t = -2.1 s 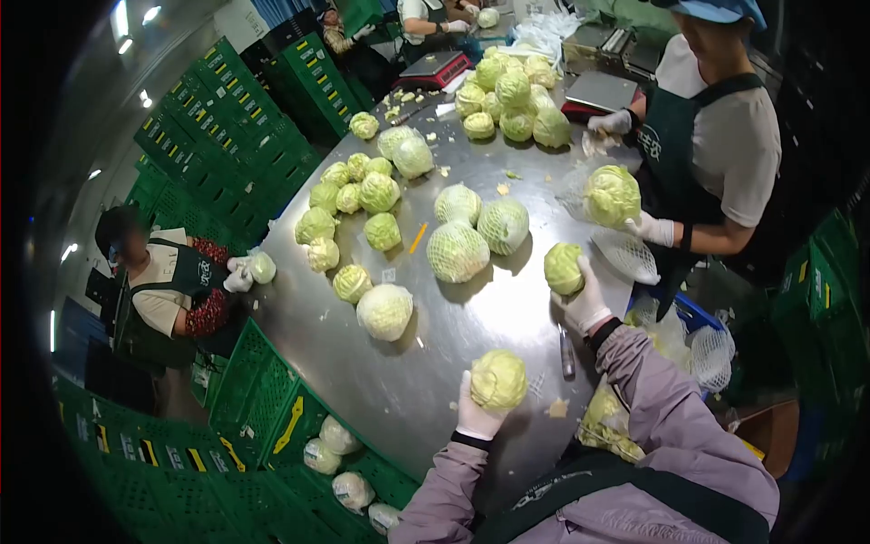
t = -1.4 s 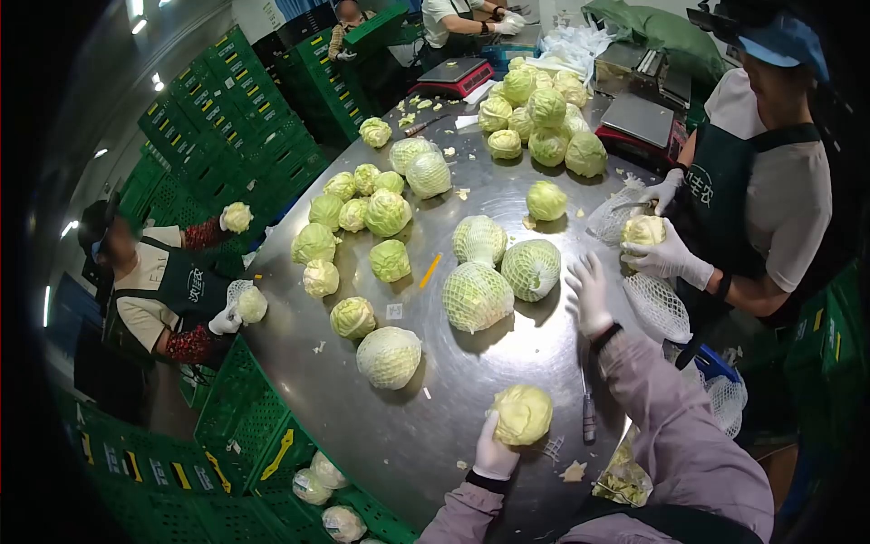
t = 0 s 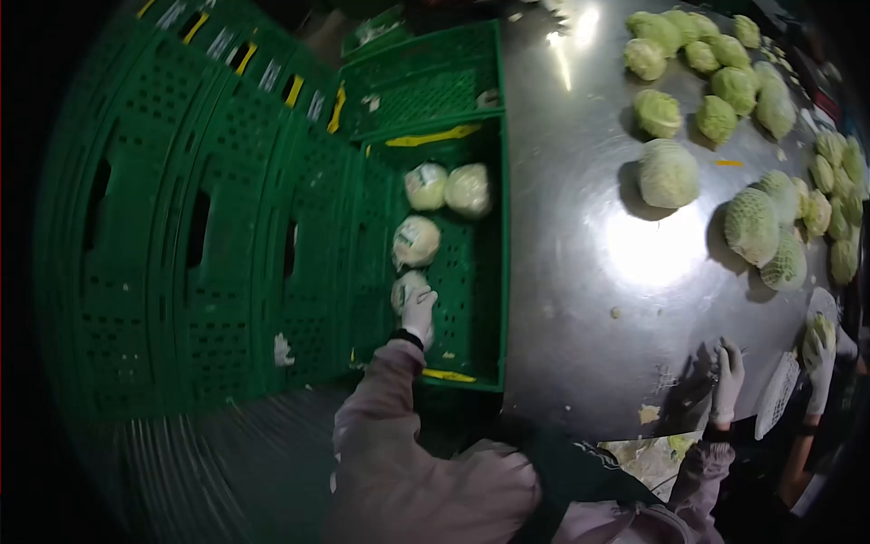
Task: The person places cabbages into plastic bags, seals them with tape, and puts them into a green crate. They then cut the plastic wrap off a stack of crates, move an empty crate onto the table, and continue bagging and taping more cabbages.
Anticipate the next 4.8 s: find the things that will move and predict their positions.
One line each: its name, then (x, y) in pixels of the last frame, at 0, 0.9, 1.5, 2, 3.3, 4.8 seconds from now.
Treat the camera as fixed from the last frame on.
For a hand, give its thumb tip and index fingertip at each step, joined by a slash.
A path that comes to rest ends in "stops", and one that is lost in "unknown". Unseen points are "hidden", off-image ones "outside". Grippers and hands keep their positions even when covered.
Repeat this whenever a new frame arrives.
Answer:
curved knife with wooden handle: hidden (715, 388) (641, 413) (629, 406) (696, 372) (696, 372)
pale cabbage in foam net: hidden (498, 264) (663, 375) (661, 369) (646, 365) (640, 376)
green cabbage in foam net: (409, 292) (473, 338) (631, 393) (622, 382) (602, 382) (576, 382)
large clear plastic bag: (409, 292) (483, 301) (658, 390) (651, 382) (628, 377) (620, 380)
left hand: (435, 294)/(429, 287) (488, 304)/(503, 280) (615, 413)/(625, 340) (616, 396)/(616, 336) (588, 403)/(608, 341) (548, 329)/(552, 327)
right hand: (723, 351)/(723, 340) (704, 396)/(710, 389) (623, 439)/(642, 426) (619, 420)/(631, 414) (634, 375)/(659, 329) (698, 414)/(697, 417)

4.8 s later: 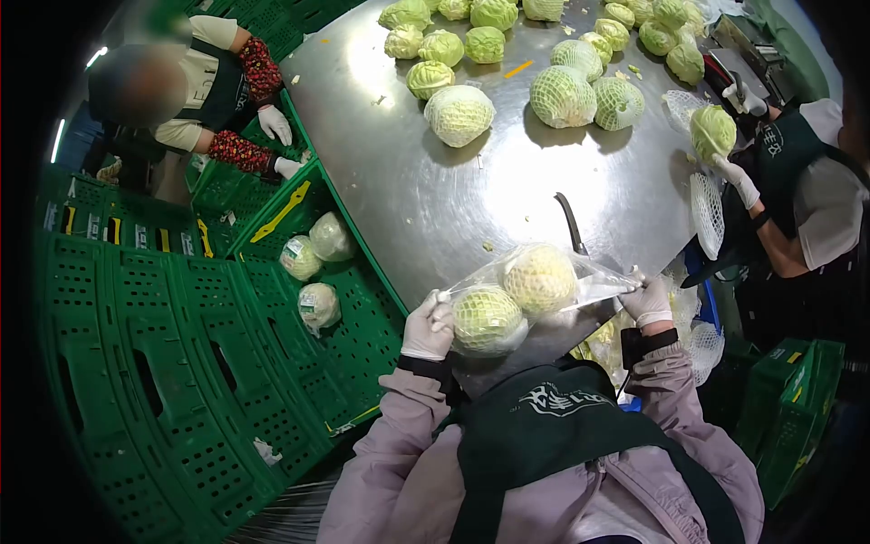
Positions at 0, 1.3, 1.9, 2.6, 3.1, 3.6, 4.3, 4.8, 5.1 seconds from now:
pale cabbage in foam net: (540, 277) (495, 237) (610, 143) stops
green cabbage in foam net: (487, 320) (515, 318) (514, 320) (512, 345) (540, 362) (626, 242) (566, 147) stops
large clear plastic bag: (523, 292) (520, 300) (526, 286) (503, 303) (519, 312) (485, 288) (628, 318) hidden hidden
left hand: (432, 295)/(435, 291) (469, 218)/(506, 211) (517, 284)/(496, 247) (483, 316)/(507, 317) (483, 288)/(512, 282) (488, 295)/(492, 283) (623, 351)/(631, 338) (324, 284)/(307, 286) (318, 297)/(297, 313)
right hand: (632, 270)/(632, 273) (582, 262)/(608, 220) (629, 168)/(624, 169) (546, 319)/(538, 317) (569, 326)/(550, 319) (672, 229)/(626, 217) (637, 257)/(615, 236) (646, 294)/(650, 274) (589, 262)/(594, 239)

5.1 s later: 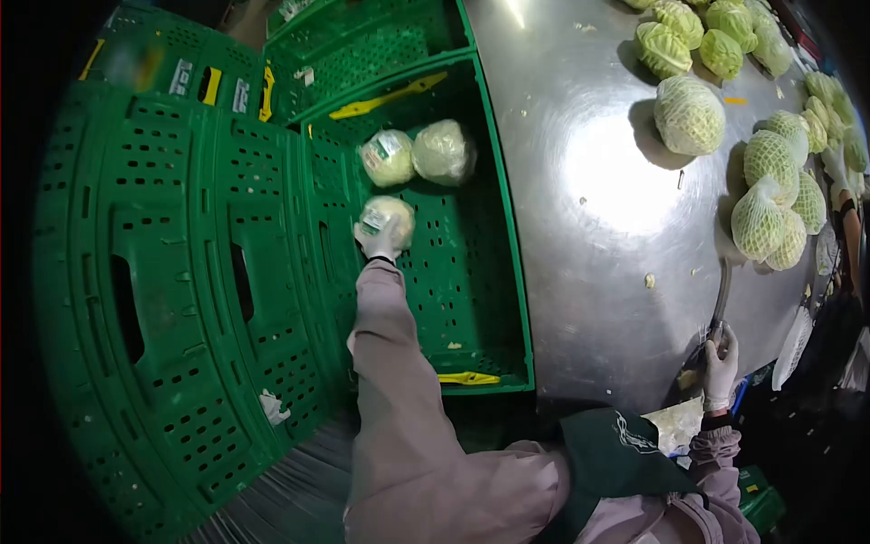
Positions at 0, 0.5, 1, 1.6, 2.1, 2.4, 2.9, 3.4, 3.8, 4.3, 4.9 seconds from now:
curved knife with wooden handle: (716, 320) (717, 340) (717, 347) stops
large pale cabbage in foam net: (387, 223) (443, 225) (668, 366) (662, 387) (695, 410) (674, 422) (684, 413) (663, 411) (662, 405) (639, 411) (666, 415)
clear plastic bag with label: (387, 223) (443, 225) (669, 366) (666, 390) (696, 409) (678, 426) (690, 419) (670, 413) (673, 402) (635, 389) (688, 434)
left hand: (397, 219)/(358, 225) (405, 243)/(434, 222) (660, 416)/(679, 323) (647, 399)/(645, 397) (693, 421)/(693, 416) (681, 398)/(685, 405) (688, 445)/(691, 421) (686, 383)/(671, 407) (692, 405)/(670, 419) (626, 338)/(620, 350) (715, 460)/(711, 479)
right hand: (711, 345)/(726, 326) (706, 361)/(720, 340) (692, 407)/(715, 359) (688, 415)/(705, 386) (701, 436)/(706, 432) (692, 441)/(697, 431) (723, 417)/(708, 426) (667, 444)/(710, 393) (660, 428)/(693, 378) (634, 443)/(690, 388) (717, 402)/(685, 387)

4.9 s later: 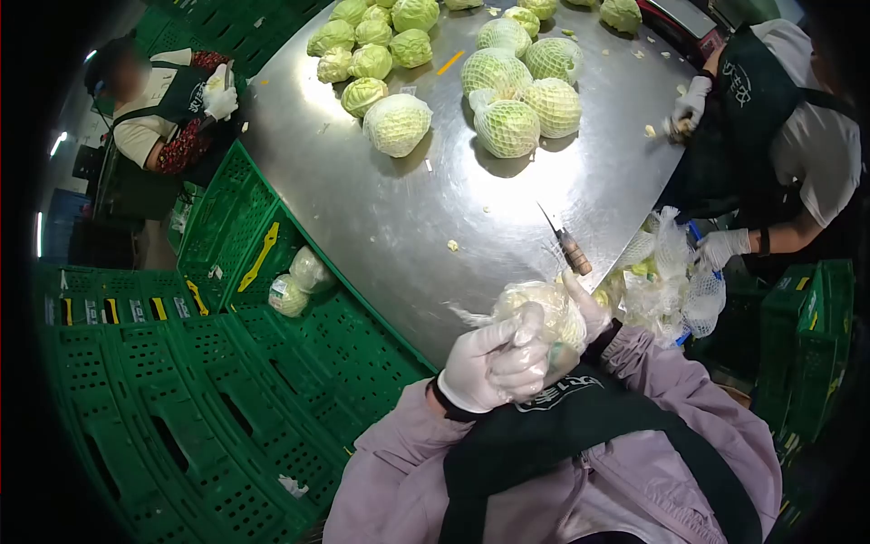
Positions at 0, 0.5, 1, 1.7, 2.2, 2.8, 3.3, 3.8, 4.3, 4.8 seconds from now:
green cabbage in foam net: (507, 128) (507, 128) (507, 128) (507, 128) (507, 128) (507, 128) (507, 127) (499, 92) stops
large pale cabbage in foam net: (544, 320) (572, 263) (515, 287) (526, 337) (559, 375) (543, 310) (573, 170) (553, 85) stops
clear plastic bag with label: (523, 320) (487, 326) (491, 293) (535, 341) (706, 348) (660, 288) hidden hidden hidden hidden
left hand: (497, 321)/(500, 338) (407, 358)/(404, 364) (458, 333)/(450, 284) (462, 286)/(543, 286) (535, 289)/(605, 307) (505, 266)/(554, 272) (522, 148)/(489, 144) (374, 125)/(356, 113) (308, 263)/(299, 293) (286, 271)/(305, 265)
right hand: (563, 274)/(522, 289) (593, 245)/(561, 235) (564, 241)/(523, 239) (586, 396)/(582, 390) (807, 345)/(811, 299) (665, 299)/(666, 270) (600, 158)/(580, 158) (566, 82)/(574, 86) (552, 237)/(550, 201) (557, 244)/(554, 219)

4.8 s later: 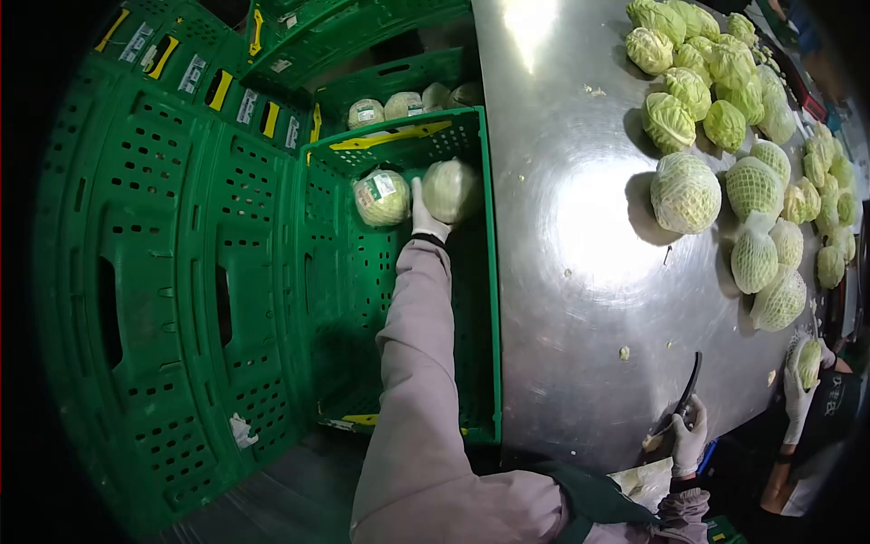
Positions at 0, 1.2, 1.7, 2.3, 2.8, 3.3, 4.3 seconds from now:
curved knife with wooden handle: (684, 401) (697, 374) (693, 402) stops
round pale cabbage in foam net: (450, 190) (480, 272) (662, 455) (664, 469) (647, 473) (648, 479) (677, 483)
clear plastic bag: (450, 190) (480, 272) (662, 455) (663, 462) (646, 471) (646, 476) (678, 480)
left hand: (414, 183)/(433, 189) (415, 297)/(452, 253) (634, 445)/(636, 408) (655, 417)/(667, 437) (656, 424)/(668, 433) (648, 434)/(657, 443) (673, 469)/(682, 457)
right hand: (677, 419)/(692, 398) (671, 413)/(689, 389) (709, 460)/(698, 462) (677, 460)/(694, 440) (671, 462)/(674, 453) (644, 485)/(652, 481) (683, 487)/(675, 490)

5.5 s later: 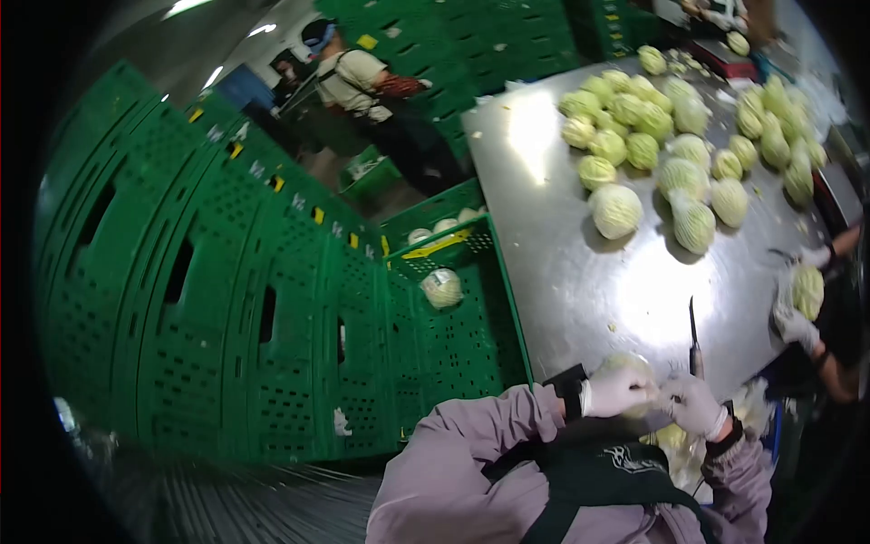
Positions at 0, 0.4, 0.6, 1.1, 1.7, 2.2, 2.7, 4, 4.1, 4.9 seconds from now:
round pale cabbage in foam net: (627, 381) (619, 418) (621, 416) (643, 391) (651, 393) (642, 377) (649, 437) (661, 441) (667, 448) (737, 356)
clear plastic bag: (631, 382) (622, 418) (625, 415) (643, 391) (652, 391) (642, 377) (656, 420) (689, 371) (687, 367) (677, 393)
left hand: (648, 395)/(643, 394) (640, 386)/(648, 370) (630, 406)/(641, 388) (638, 365)/(638, 370) (651, 391)/(651, 390) (615, 343)/(626, 341) (642, 366)/(651, 377) (685, 342)/(712, 324) (660, 322)/(682, 305) (668, 406)/(663, 411)
right hand: (659, 403)/(655, 396) (655, 411)/(654, 407) (664, 395)/(661, 404) (652, 388)/(663, 368) (665, 382)/(663, 377) (683, 366)/(680, 385) (706, 363)/(703, 371) (699, 402)/(677, 394) (714, 413)/(701, 395) (731, 364)/(730, 339)

